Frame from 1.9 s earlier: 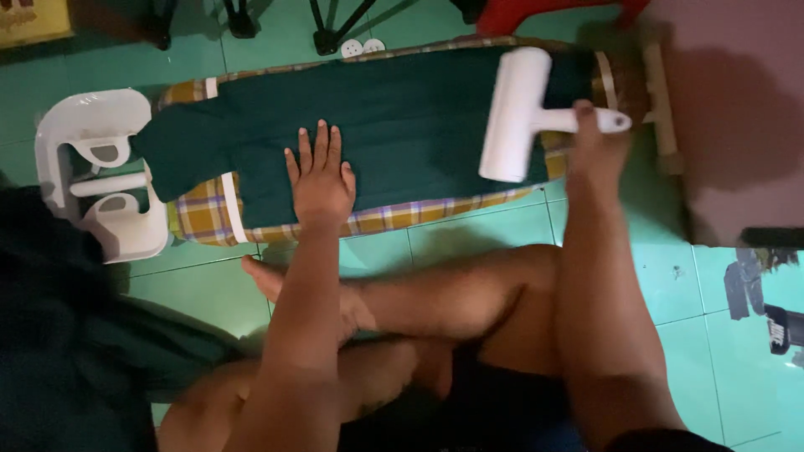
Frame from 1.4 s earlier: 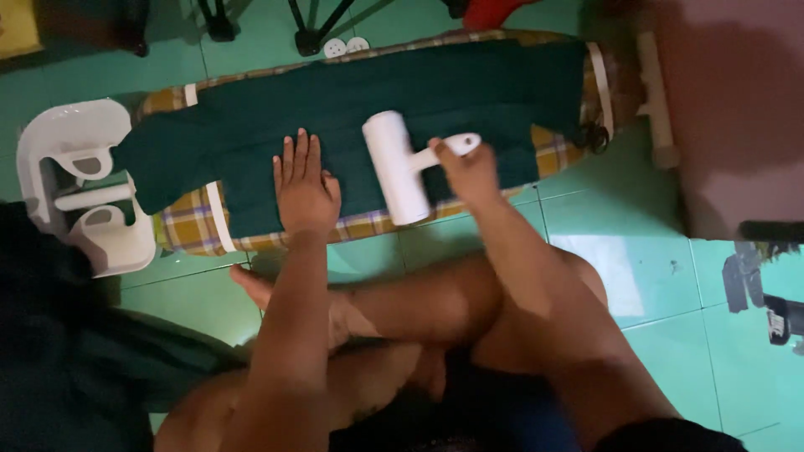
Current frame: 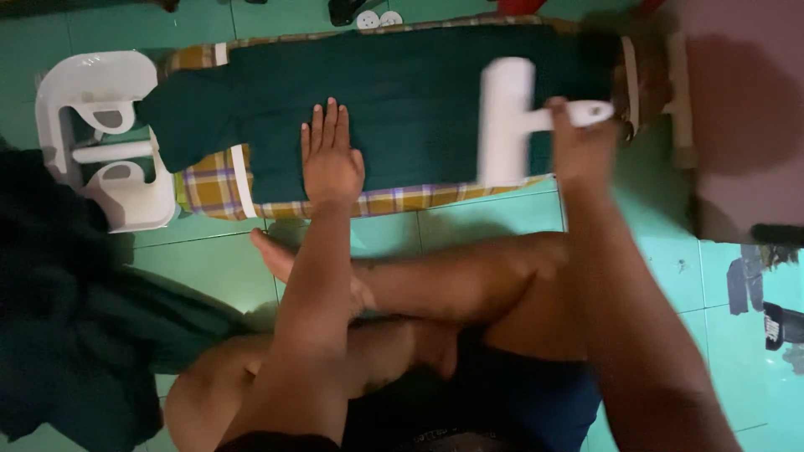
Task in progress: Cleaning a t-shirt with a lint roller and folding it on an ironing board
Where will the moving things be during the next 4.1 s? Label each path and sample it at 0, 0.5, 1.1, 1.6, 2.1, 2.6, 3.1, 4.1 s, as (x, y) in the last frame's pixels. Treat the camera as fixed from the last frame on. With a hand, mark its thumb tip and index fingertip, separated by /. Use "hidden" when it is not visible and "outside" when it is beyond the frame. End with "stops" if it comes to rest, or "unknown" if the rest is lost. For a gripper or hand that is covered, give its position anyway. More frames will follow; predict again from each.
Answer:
white lint roller: (513, 122) (529, 136) (419, 147) (621, 133) (432, 144) (516, 112) (518, 132) (582, 133)
right hand: (551, 103)/(573, 118) (564, 112)/(577, 130) (459, 125)/(465, 147) (655, 107)/(681, 121) (476, 126)/(482, 139) (539, 109)/(556, 113) (559, 112)/(572, 125) (588, 100)/(603, 114)

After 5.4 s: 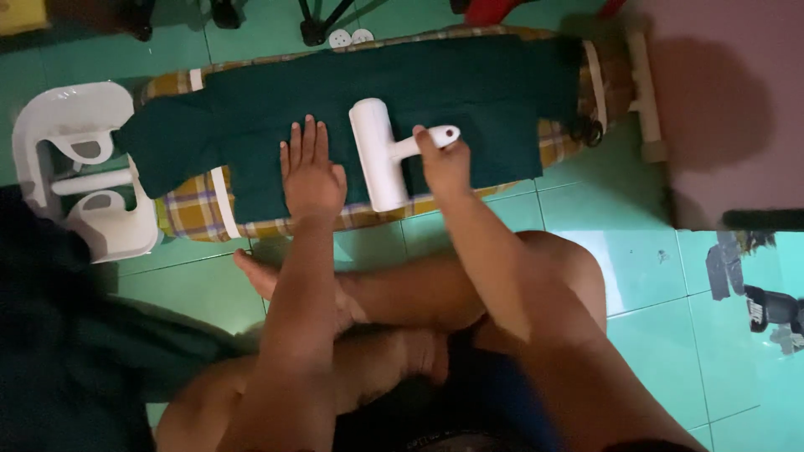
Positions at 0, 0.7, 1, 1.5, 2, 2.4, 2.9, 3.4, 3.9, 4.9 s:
white lint roller: (384, 153) (419, 130) (452, 143) (512, 107) (519, 138) (440, 127) (524, 137) (371, 164) (578, 142) (612, 135)
right hand: (419, 129)/(424, 144) (469, 111)/(482, 124) (490, 125)/(499, 131) (571, 114)/(571, 103) (564, 123)/(571, 107) (472, 115)/(477, 125) (562, 120)/(583, 128) (411, 137)/(415, 149) (607, 129)/(630, 124) (642, 110)/(677, 119)

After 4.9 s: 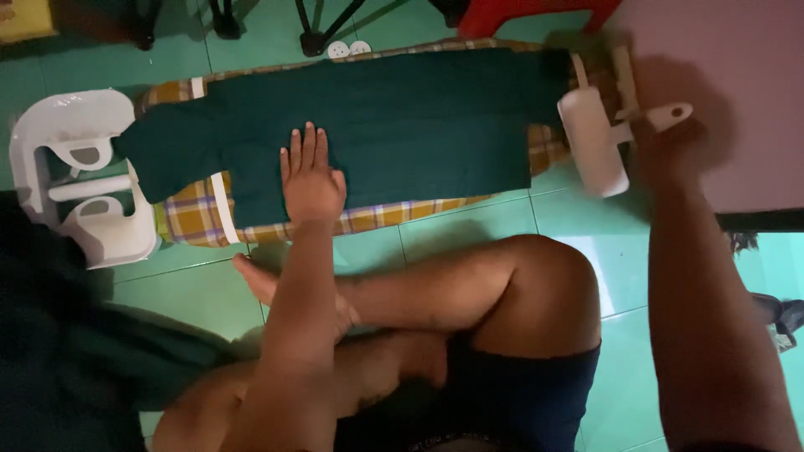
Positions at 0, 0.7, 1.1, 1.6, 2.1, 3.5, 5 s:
white lint roller: (599, 141) (560, 142) (584, 138) (437, 136) (437, 136) (432, 136) (444, 94)
left hand: (332, 168)/(320, 130) (331, 165)/(319, 129) (331, 165)/(320, 129) (330, 163)/(319, 129) (332, 168)/(321, 129) (326, 171)/(317, 131) (307, 199)/(287, 168)
right hand: (627, 117)/(659, 125) (629, 130)/(657, 90) (600, 122)/(600, 128) (527, 165)/(530, 159) (529, 172)/(532, 173) (476, 150)/(479, 130) (489, 137)/(486, 141)

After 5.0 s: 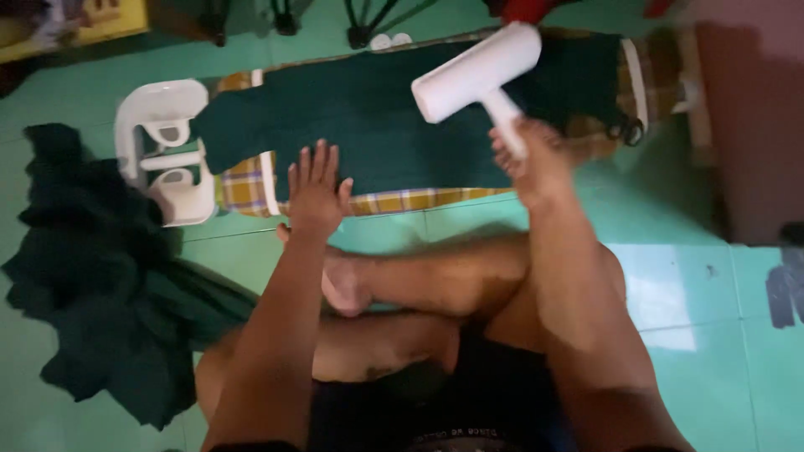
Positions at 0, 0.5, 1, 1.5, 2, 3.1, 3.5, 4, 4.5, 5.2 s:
white lint roller: (480, 78) (422, 104) (381, 136) (382, 146) (379, 160) (289, 169) (368, 143) (270, 174) (421, 150) (301, 156)
left hand: (344, 177)/(328, 147) (419, 155)/(413, 141) (367, 165)/(362, 144) (377, 148)/(368, 150) (354, 156)/(358, 160) (264, 164)/(261, 165) (336, 139)/(338, 141) (248, 166)/(247, 168) (398, 142)/(399, 138) (278, 153)/(274, 152)
right hand: (518, 119)/(517, 124) (415, 176)/(414, 162) (459, 136)/(476, 104) (458, 138)/(476, 106) (458, 135)/(472, 103) stops

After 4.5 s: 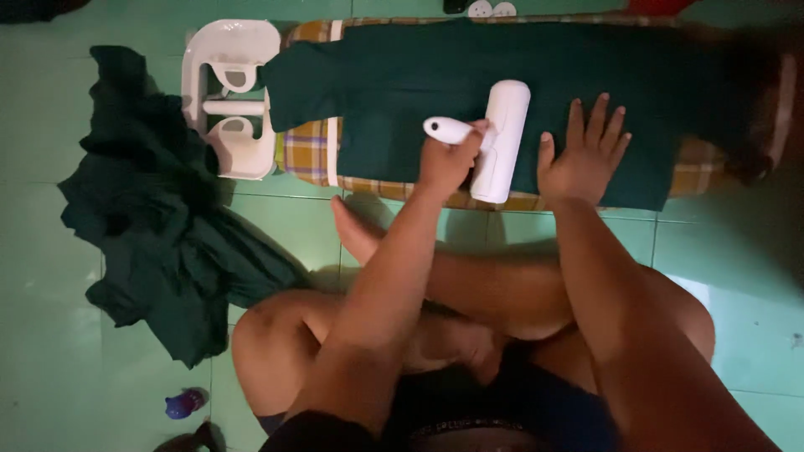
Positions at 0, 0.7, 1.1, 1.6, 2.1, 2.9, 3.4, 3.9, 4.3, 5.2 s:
white lint roller: (495, 141) (363, 123) (433, 137) (265, 165) (443, 244) (545, 219) (510, 200) (504, 152) (502, 148) (492, 147)
left hand: (477, 130)/(478, 125) (343, 118)/(338, 117) (409, 128)/(407, 130) (244, 167)/(241, 167) (402, 276)/(438, 252) (476, 315)/(434, 269) (442, 205)/(442, 202) (451, 127)/(458, 125) (462, 135)/(460, 134) (454, 138)/(445, 124)
right hand: (547, 130)/(578, 100) (547, 130)/(578, 100) (545, 134)/(576, 104) (517, 163)/(532, 145) (482, 250)/(463, 242) (511, 273)/(533, 248) (604, 289)/(648, 257) (569, 132)/(559, 126) (558, 130)/(549, 121) (542, 136)/(544, 116)

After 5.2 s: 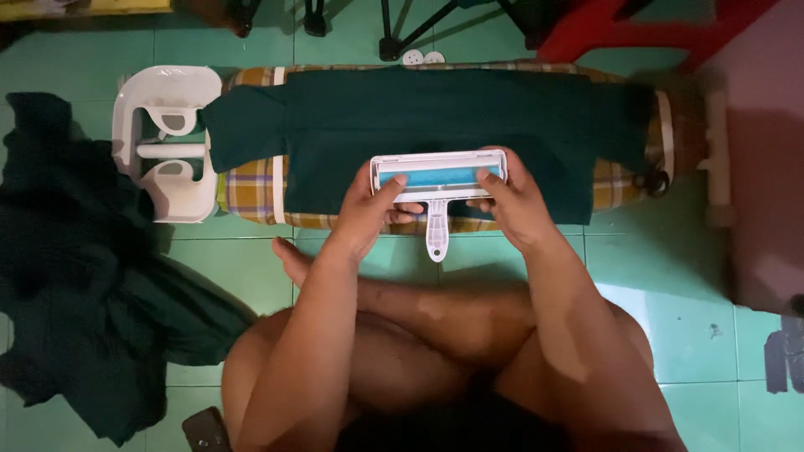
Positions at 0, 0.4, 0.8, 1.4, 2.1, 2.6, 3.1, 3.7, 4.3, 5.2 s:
left hand: (402, 175)/(394, 162) (398, 165)/(404, 173) (402, 169)/(403, 171) (404, 176)/(397, 159) (403, 182)/(395, 159) (407, 176)/(403, 168) (409, 179)/(402, 167) (397, 178)/(396, 164) (382, 175)/(396, 152) (378, 176)/(386, 147)
right hand: (481, 169)/(481, 152) (491, 162)/(484, 164) (485, 162)/(478, 160) (483, 172)/(481, 157) (480, 176)/(479, 152) (492, 161)/(485, 155) (482, 170)/(484, 154) (499, 179)/(482, 150) (510, 172)/(491, 145) (503, 166)/(485, 140)

